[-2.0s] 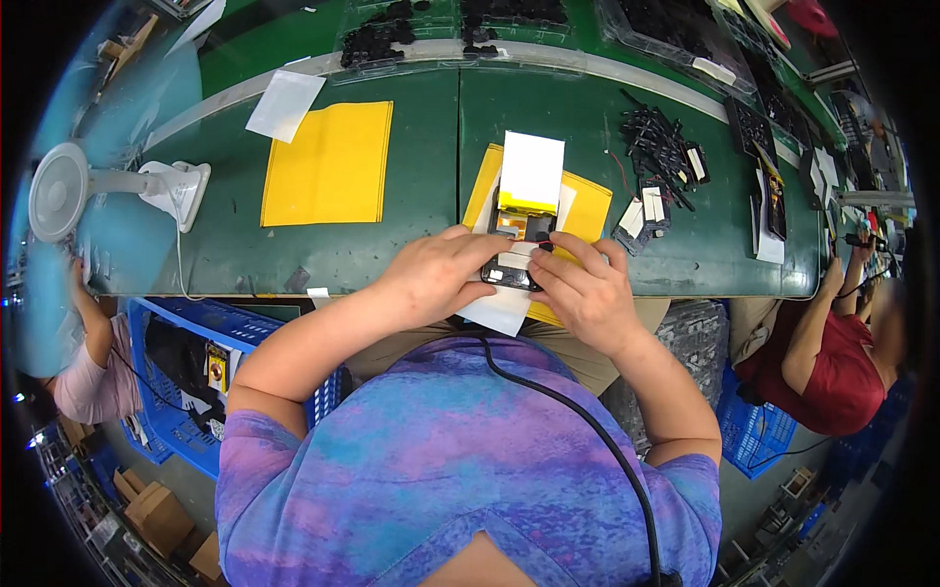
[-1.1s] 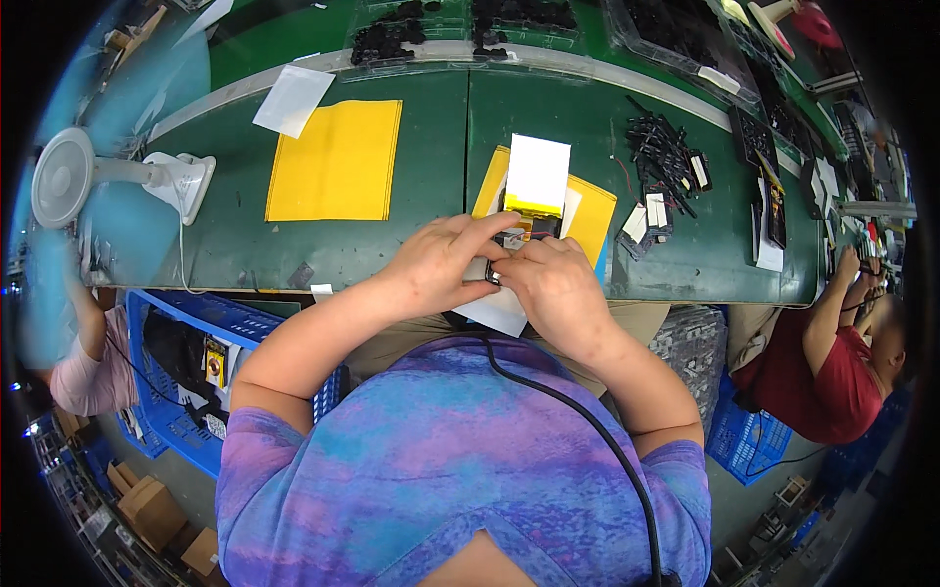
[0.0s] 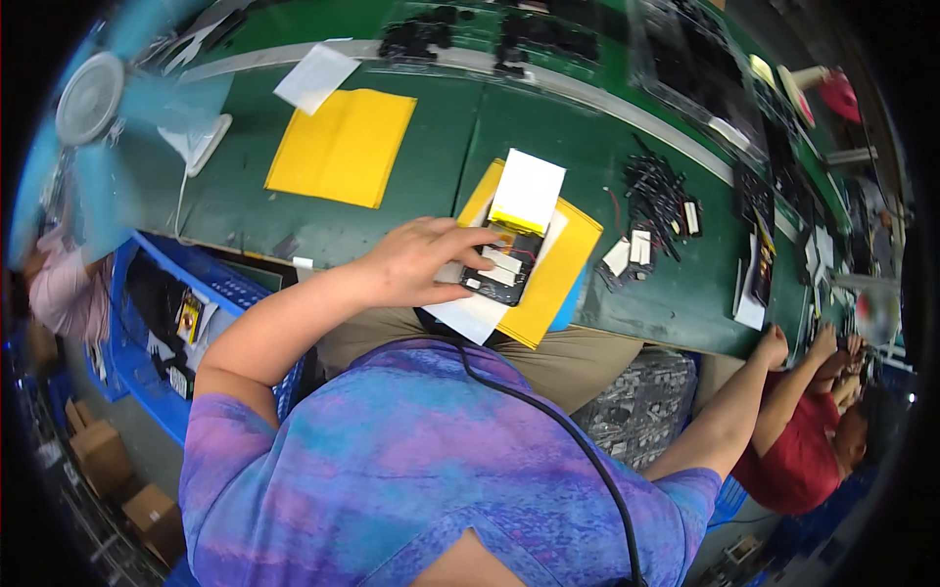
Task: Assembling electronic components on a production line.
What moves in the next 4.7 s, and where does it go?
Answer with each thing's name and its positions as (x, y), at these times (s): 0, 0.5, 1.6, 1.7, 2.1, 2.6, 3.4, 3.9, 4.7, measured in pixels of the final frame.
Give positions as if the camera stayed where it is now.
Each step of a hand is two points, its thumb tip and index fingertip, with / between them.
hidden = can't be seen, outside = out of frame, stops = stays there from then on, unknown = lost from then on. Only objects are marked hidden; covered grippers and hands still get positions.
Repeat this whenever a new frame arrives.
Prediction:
left hand: (463, 292)/(494, 231) (459, 295)/(495, 234) (459, 298)/(491, 262) (463, 295)/(488, 275) (461, 296)/(478, 291) stops
right hand: (773, 323)/(776, 327) (521, 299)/(509, 288) (517, 301)/(507, 290) (518, 301)/(508, 292) (519, 305)/(523, 299) (512, 306)/(515, 300) stops

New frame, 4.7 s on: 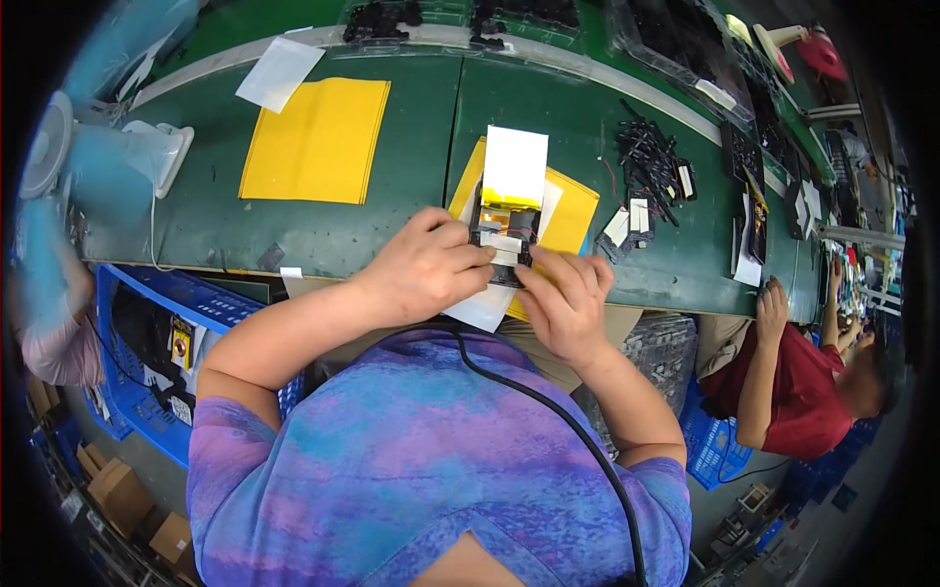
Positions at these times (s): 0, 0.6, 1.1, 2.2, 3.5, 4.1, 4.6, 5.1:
black electronic device with white battery and paper sleeve: (507, 232) (510, 221) (514, 215) (787, 231) hidden (773, 296) stops
black device with yellow coil battery and paper sleeve: (181, 345) (181, 345) (181, 345) (181, 345) (192, 327) (197, 313) (197, 296) (183, 372)
stack of yellow and black devices with white sleeves: hidden hidden hidden hidden (205, 304) hidden hidden (197, 341)
left hand: (470, 281)/(481, 272) (485, 271)/(486, 259) (491, 278)/(493, 267) (405, 234)/(407, 196) (183, 330)/(191, 346) (190, 311)/(196, 316) (186, 300)/(194, 294) (175, 378)/(170, 351)
right hand: (524, 293)/(524, 279) (519, 301)/(523, 293) (520, 246)/(553, 218) (779, 241)/(803, 231) (805, 191)/(819, 197) (771, 197)/(798, 187) (653, 183)/(665, 164) (564, 232)/(564, 222)

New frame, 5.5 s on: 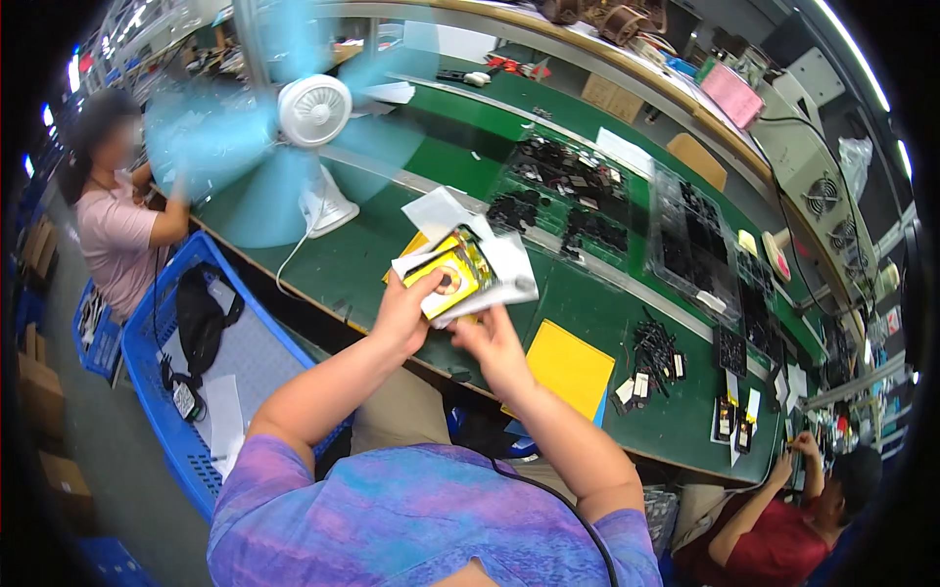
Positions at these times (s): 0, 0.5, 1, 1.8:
black device with yellow coil battery and paper sleeve: (448, 274) (454, 261) (540, 346) (569, 370)
stack of yellow and black devices with white sleeves: (479, 285) (451, 294) (447, 260) (447, 260)
left hand: (433, 273)/(419, 256) (447, 290)/(425, 257) (512, 391)/(531, 341) (550, 332)/(545, 314)
right hand: (456, 326)/(467, 292) (468, 269)/(471, 274) (544, 359)/(544, 350) (670, 385)/(672, 385)

